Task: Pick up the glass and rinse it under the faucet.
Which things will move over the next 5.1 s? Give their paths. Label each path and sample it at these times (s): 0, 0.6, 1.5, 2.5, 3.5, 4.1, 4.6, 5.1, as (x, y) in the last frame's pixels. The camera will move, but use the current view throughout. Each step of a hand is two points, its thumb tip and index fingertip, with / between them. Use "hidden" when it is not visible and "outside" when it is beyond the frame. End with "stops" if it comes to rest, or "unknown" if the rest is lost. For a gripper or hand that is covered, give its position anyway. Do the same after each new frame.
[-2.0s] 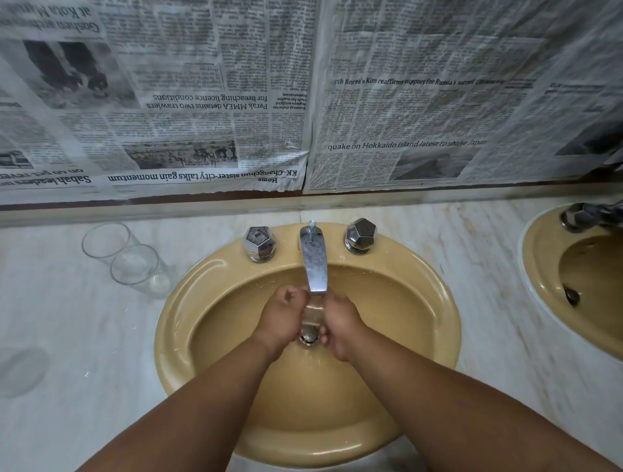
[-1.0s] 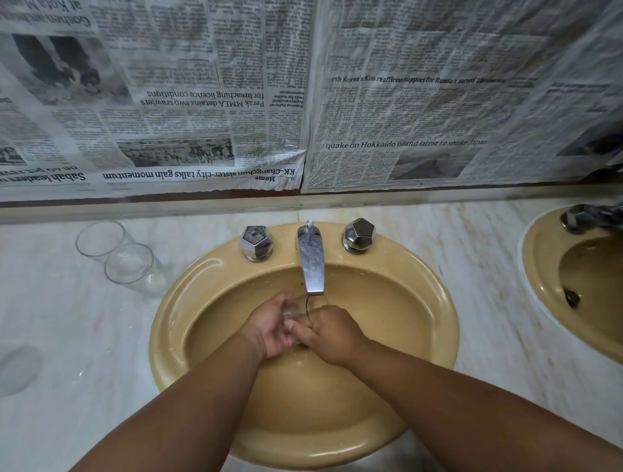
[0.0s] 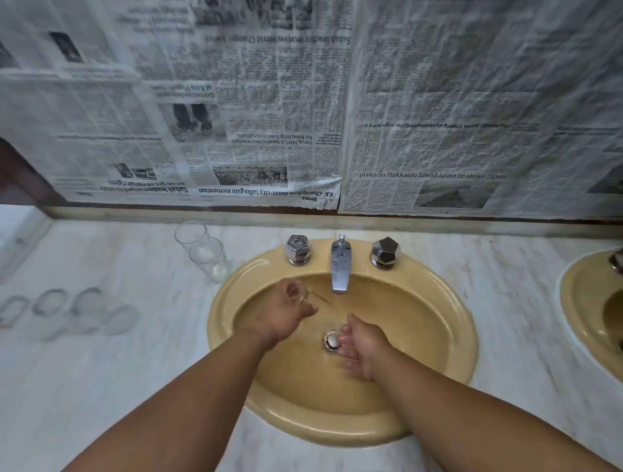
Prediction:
clear drinking glass: (306, 300) (287, 316) (32, 339) (41, 319) (38, 324) (38, 324) hidden hidden
clear drinking glass: (211, 260) (211, 260) (211, 260) (211, 260) (216, 260) (322, 316) (336, 312) (326, 315)
clear drinking glass: (103, 310) (103, 310) (103, 310) (91, 299) (88, 303) (88, 303) (88, 303) hidden
left hand: (320, 310)/(303, 291) (299, 329)/(283, 300) (27, 365)/(17, 335) (42, 324)/(25, 301) (136, 289)/(142, 276) (270, 307)/(273, 301) (306, 311)/(301, 320) (326, 304)/(335, 308)
right hand: (349, 316)/(339, 330) (336, 339)/(328, 343) (108, 312)/(112, 314) (70, 294)/(91, 290) (211, 274)/(209, 278) (318, 326)/(318, 333) (333, 317)/(335, 323) (327, 327)/(321, 321)

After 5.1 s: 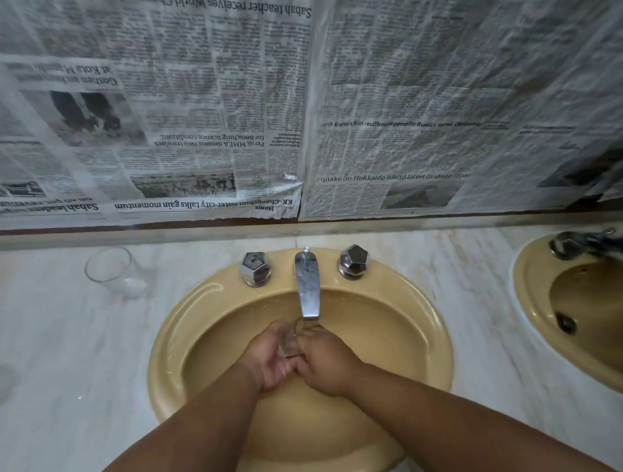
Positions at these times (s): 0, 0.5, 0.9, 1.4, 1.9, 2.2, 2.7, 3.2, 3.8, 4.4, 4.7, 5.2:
clear drinking glass: (295, 339) (295, 334) (294, 335) (290, 341) (295, 339) (300, 337) (312, 337) (308, 340) (295, 337) (294, 339) (287, 344) (294, 340)
left hand: (293, 327)/(304, 329) (292, 314)/(305, 325) (292, 313)/(303, 326) (292, 317)/(302, 328) (296, 321)/(300, 327) (287, 314)/(300, 321) (320, 323)/(309, 326) (306, 323)/(300, 322) (293, 313)/(295, 334) (289, 319)/(290, 335) stops
right hand: (298, 357)/(291, 349) (299, 348)/(283, 339) (296, 356)/(274, 340) (293, 353)/(281, 353) (284, 335)/(287, 346) (289, 332)/(312, 321) (322, 320)/(314, 326) (308, 320)/(299, 331) (289, 317)/(299, 317) (283, 323)/(293, 315) (284, 331)/(294, 317) (286, 326)/(298, 320)

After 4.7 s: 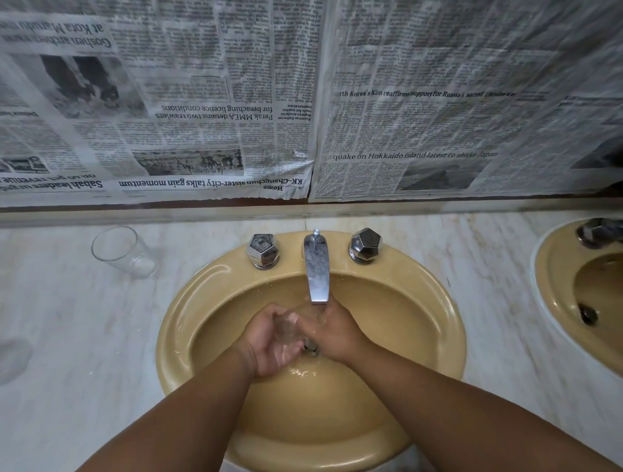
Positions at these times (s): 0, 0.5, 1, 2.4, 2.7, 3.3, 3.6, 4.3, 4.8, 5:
clear drinking glass: (295, 328) (301, 324) (298, 322) (284, 321) (259, 322) (44, 371) outside outside outside outside
clear drinking glass: (124, 252) (124, 252) (124, 252) (124, 252) (124, 252) (124, 252) (124, 252) (115, 262) (196, 290) (282, 323)
left hand: (293, 308)/(304, 321) (296, 305)/(301, 321) (290, 304)/(296, 315) (281, 315)/(268, 302) (263, 329)/(245, 306) (50, 379)/(30, 344) outside outside (99, 338)/(97, 334) (211, 341)/(206, 346)
right hand: (292, 315)/(302, 302) (294, 310)/(306, 304) (295, 303)/(319, 303) (318, 358)/(313, 348) (312, 358)/(305, 354) (191, 309)/(180, 317) (106, 291)/(106, 276) (122, 282)/(105, 286) (183, 317)/(186, 319) (276, 338)/(275, 346)

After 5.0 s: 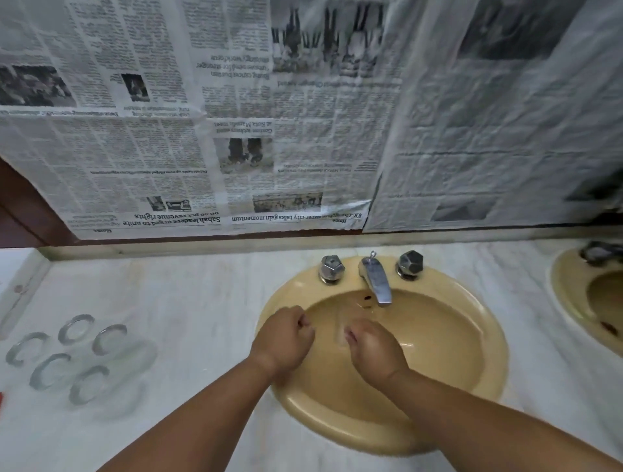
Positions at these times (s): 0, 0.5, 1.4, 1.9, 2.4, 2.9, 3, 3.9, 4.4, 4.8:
clear drinking glass: (351, 325) (373, 322) (359, 327) (359, 328) (358, 333) (360, 330) (360, 330) (374, 328) (368, 328) (372, 332)
left hand: (309, 330)/(306, 333) (349, 327)/(350, 341) (353, 310)/(357, 315) (359, 306)/(369, 314) (359, 308)/(368, 318) (365, 306)/(362, 320) (359, 308)/(367, 323) (368, 311)/(371, 320) (361, 304)/(360, 315) (364, 310)/(361, 317)
right hand: (351, 334)/(350, 341) (380, 326)/(377, 327) (368, 336)/(350, 328) (372, 335)/(352, 331) (373, 340)/(358, 336) (369, 342)/(347, 338) (365, 346)/(347, 334) (376, 309)/(376, 312) (366, 305)/(366, 309) (369, 312)/(365, 322)

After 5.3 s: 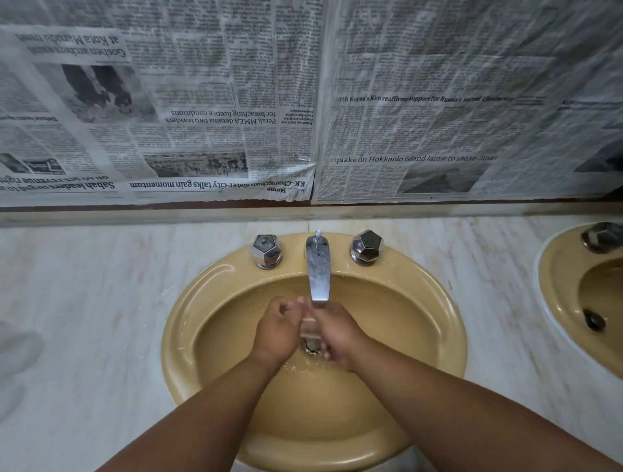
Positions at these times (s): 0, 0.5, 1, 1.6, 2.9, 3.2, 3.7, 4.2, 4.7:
clear drinking glass: (311, 326) (306, 324) (305, 324) (299, 326) (301, 323) (302, 321) (305, 319) (325, 322) (306, 321)
left hand: (301, 300)/(297, 311) (300, 304)/(301, 320) (296, 301)/(300, 325) (291, 308)/(310, 315) (299, 304)/(313, 313) (298, 301)/(310, 311) (299, 302)/(314, 311) (324, 301)/(320, 304) (289, 303)/(304, 322)
right hand: (304, 302)/(307, 310) (302, 301)/(312, 303) (299, 307)/(310, 303) (298, 312)/(295, 322) (296, 336)/(309, 326) (298, 336)/(312, 325) (292, 315)/(293, 332) (332, 303)/(325, 308) (291, 322)/(304, 303)

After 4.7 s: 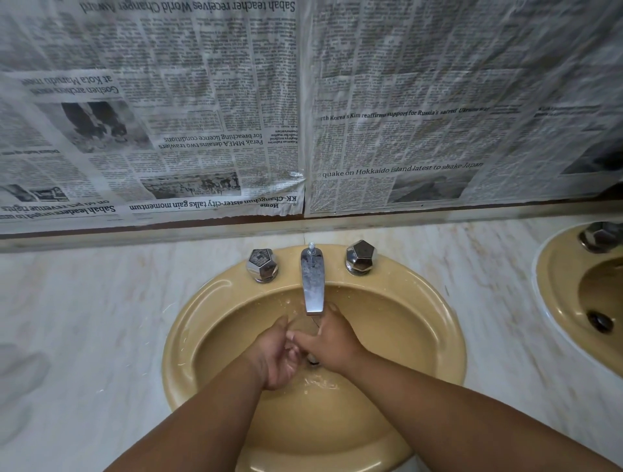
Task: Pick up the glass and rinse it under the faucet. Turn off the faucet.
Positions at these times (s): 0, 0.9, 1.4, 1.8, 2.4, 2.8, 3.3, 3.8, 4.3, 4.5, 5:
clear drinking glass: (303, 333) (246, 318) (87, 355) (46, 391) (42, 401) (36, 414) stops
left hand: (288, 316)/(302, 334) (236, 328)/(224, 308) (45, 395)/(41, 356) outside (7, 425)/(7, 379) (221, 313)/(218, 296) (282, 270)/(263, 260) (280, 252)/(262, 266) (255, 267)/(269, 263) (255, 270)/(270, 266) (287, 328)/(291, 322)
right hand: (288, 334)/(301, 315) (292, 365)/(284, 354) (210, 347)/(199, 353) (188, 357)/(178, 364) (178, 359)/(160, 357) (291, 305)/(282, 298) (352, 271)/(341, 257) (342, 251)/(352, 243) (343, 247)/(352, 242) (343, 246)/(352, 243) (340, 333)/(344, 323)

